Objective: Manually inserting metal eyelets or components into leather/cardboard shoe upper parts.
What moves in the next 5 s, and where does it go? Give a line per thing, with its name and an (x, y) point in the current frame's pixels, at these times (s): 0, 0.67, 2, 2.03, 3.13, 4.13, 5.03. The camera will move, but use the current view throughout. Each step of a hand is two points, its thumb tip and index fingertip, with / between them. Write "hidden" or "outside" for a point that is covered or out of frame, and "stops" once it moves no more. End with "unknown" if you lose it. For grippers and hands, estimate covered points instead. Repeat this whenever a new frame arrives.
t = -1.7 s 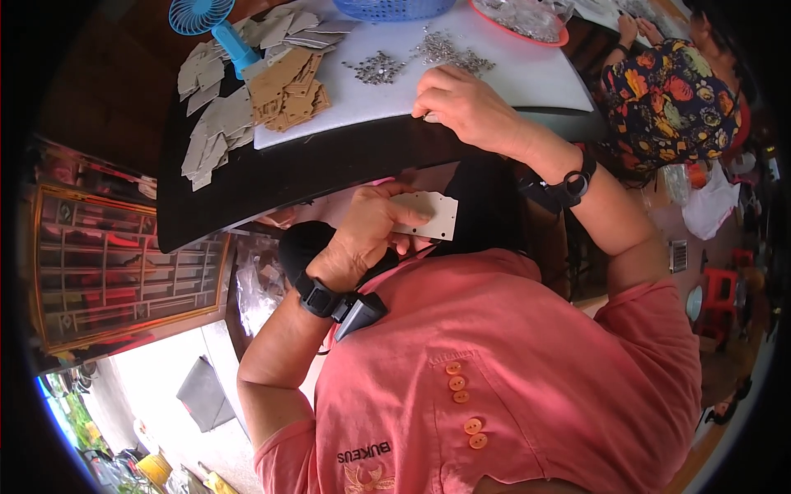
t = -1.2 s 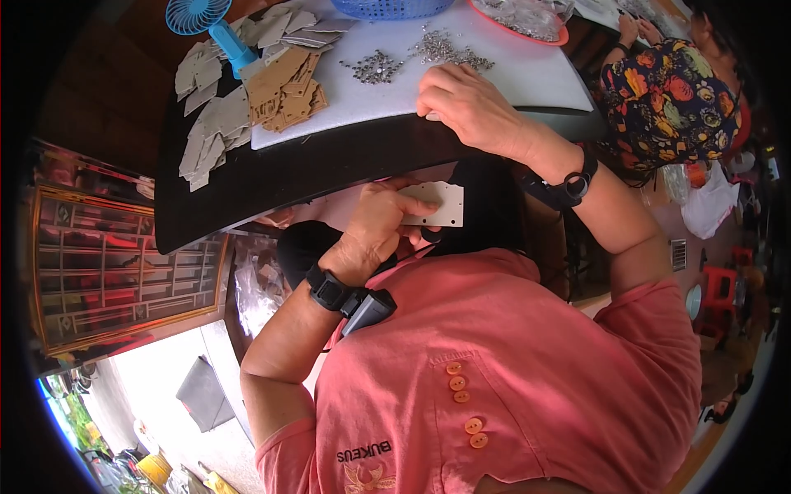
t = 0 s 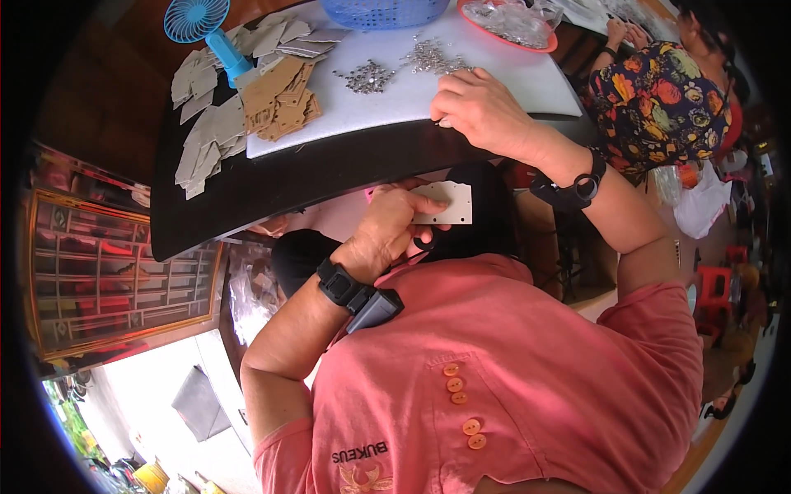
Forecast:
off-white perforated card: (445, 204) (443, 202) (461, 183) (461, 184) (458, 184) (441, 165) (385, 98)
left hand: (442, 201)/(438, 188) (439, 200)/(435, 183) (455, 186)/(455, 175) (455, 186)/(455, 175) (450, 180)/(450, 179) (434, 147)/(438, 133) (391, 98)/(393, 81)
right hand: (446, 119)/(442, 115) (453, 126)/(445, 121) (466, 132)/(466, 134) (466, 134)/(467, 135) (474, 152)/(474, 148) (423, 122)/(418, 119) (368, 71)/(375, 64)

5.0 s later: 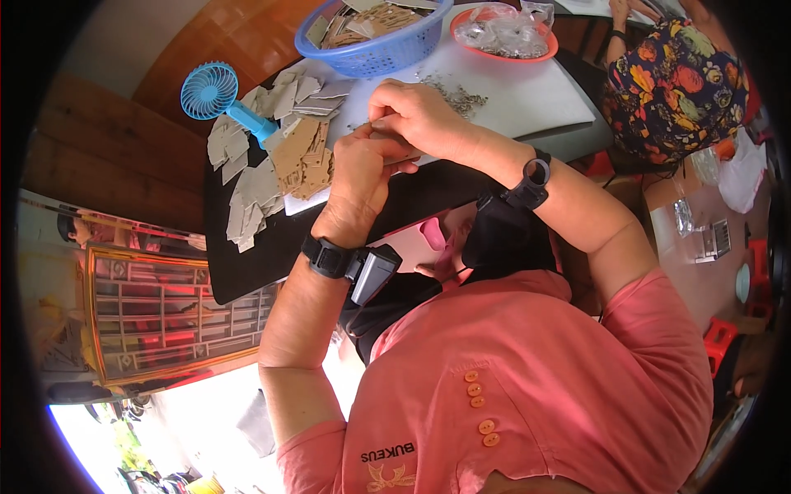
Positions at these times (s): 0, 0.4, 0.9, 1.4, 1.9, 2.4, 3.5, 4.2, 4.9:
off-white perforated card: (398, 146) (389, 135) (390, 144) (388, 149) (382, 153) (377, 156) (403, 164) stops
small metal stud: hidden (398, 105) (382, 115) (390, 128) hidden hidden (412, 145) stops
left hand: (402, 146)/(403, 127) (383, 142)/(378, 123) (389, 146)/(379, 122) (380, 146)/(375, 132) (382, 147)/(376, 135) (390, 156)/(382, 140) (391, 171)/(384, 150) (397, 174)/(385, 151) (396, 176)/(384, 152)
right hand: (377, 122)/(382, 115) (401, 107)/(405, 102) (389, 118)/(395, 113) (397, 130)/(401, 122) (394, 134)/(399, 124) (399, 138)/(401, 133) (488, 92)/(487, 89) (471, 105)/(473, 103) (480, 108)/(481, 106)

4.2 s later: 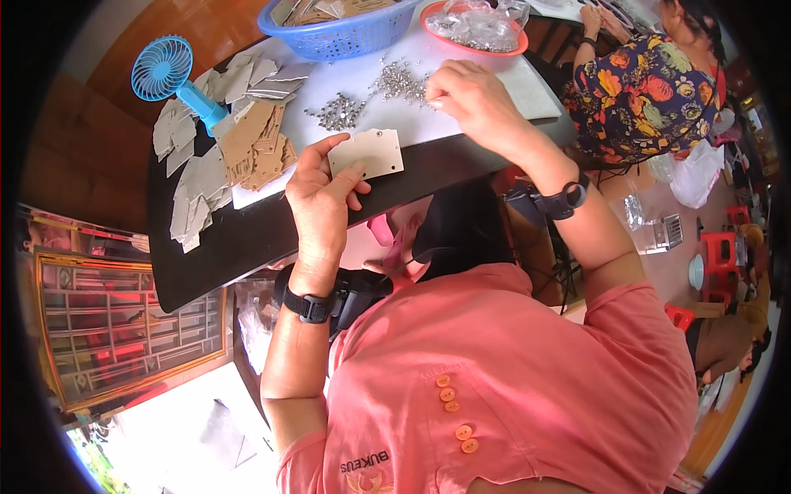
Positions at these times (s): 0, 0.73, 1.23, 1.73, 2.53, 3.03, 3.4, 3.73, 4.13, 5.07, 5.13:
right hand: (440, 99)/(443, 97) (447, 103)/(448, 100) (455, 104)/(456, 104) (454, 107)/(455, 105) (453, 107)/(451, 106) (463, 109)/(460, 109) (465, 109)/(466, 105) (462, 110)/(459, 111) (459, 106)/(460, 106) (469, 105)/(467, 104) (470, 107)/(469, 106)

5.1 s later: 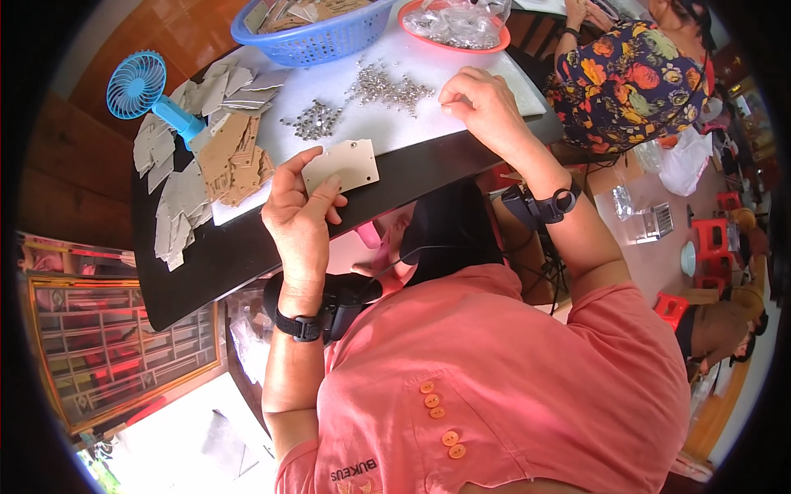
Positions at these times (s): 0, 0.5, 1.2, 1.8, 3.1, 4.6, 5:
off-white perforated card: (344, 165) (344, 166) (343, 167) (297, 129) (300, 130) (311, 138) (331, 164)
small metal stud: (353, 144) (355, 145) (354, 144) (285, 102) (285, 105) (300, 114) hidden
left hand: (334, 181)/(318, 154) (334, 182)/(318, 154) (334, 180)/(321, 153) (281, 152)/(271, 131) (288, 151)/(280, 131) (296, 160)/(287, 140) (324, 173)/(309, 153)
right hand: (450, 104)/(449, 103) (453, 100)/(447, 99) (453, 99)/(451, 100) (309, 209)/(314, 202) (323, 220)/(328, 216) (327, 225)/(327, 221) (347, 147)/(349, 142)

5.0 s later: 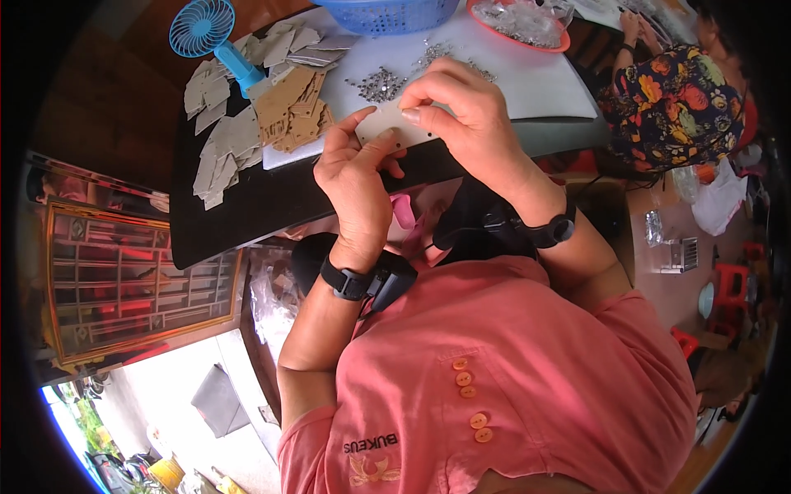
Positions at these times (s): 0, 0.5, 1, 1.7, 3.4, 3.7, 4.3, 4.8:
off-white perforated card: (393, 126) (402, 139) (414, 133) (397, 140) (423, 138) (428, 138) (431, 143) (404, 141)
small metal stud: (402, 111) (402, 119) hidden hidden hidden (423, 119) (428, 122) hidden
left hand: (385, 133)/(372, 113) (406, 147)/(393, 123) (414, 152)/(408, 128) (381, 137)/(371, 133) (400, 139)/(397, 126) (400, 134)/(399, 120) (405, 139)/(401, 120) (381, 144)/(376, 121)
right hand: (414, 110)/(418, 105) (410, 124)/(417, 118) (420, 131)/(418, 119) (401, 131)/(407, 124) (429, 116)/(426, 113) (491, 108)/(494, 104) (479, 92)/(479, 92) (444, 101)/(443, 93)

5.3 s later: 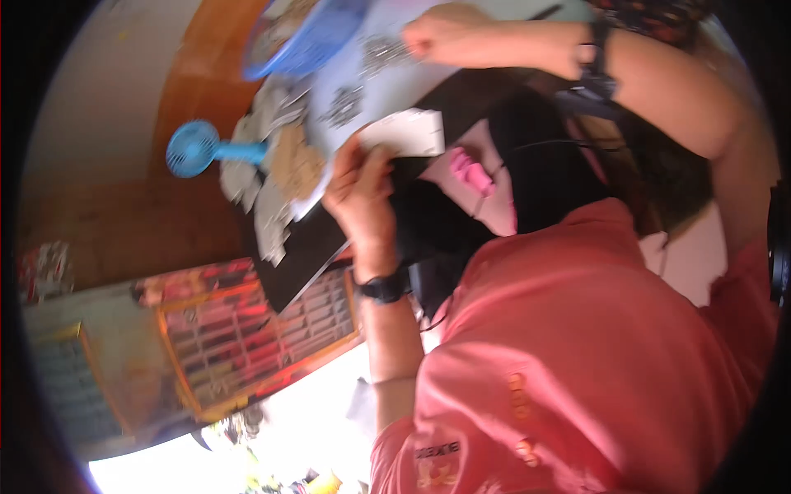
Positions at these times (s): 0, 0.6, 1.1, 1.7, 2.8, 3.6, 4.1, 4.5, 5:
small metal stud: hidden hidden hidden hidden hidden (432, 61) (373, 132) stops
left hand: (378, 153)/(361, 135) (380, 155)/(368, 138) (385, 150)/(374, 132) (387, 147)/(376, 130) (383, 142)/(374, 128) (381, 145)/(373, 132) (389, 147)/(378, 138) (390, 148)/(382, 141) (392, 149)/(383, 142)
right hand: (422, 58)/(419, 58) (415, 68)/(414, 66) (421, 67)/(417, 64) (436, 62)/(433, 62) (442, 51)/(442, 54) (435, 58)/(438, 51) (379, 132)/(382, 124) stops

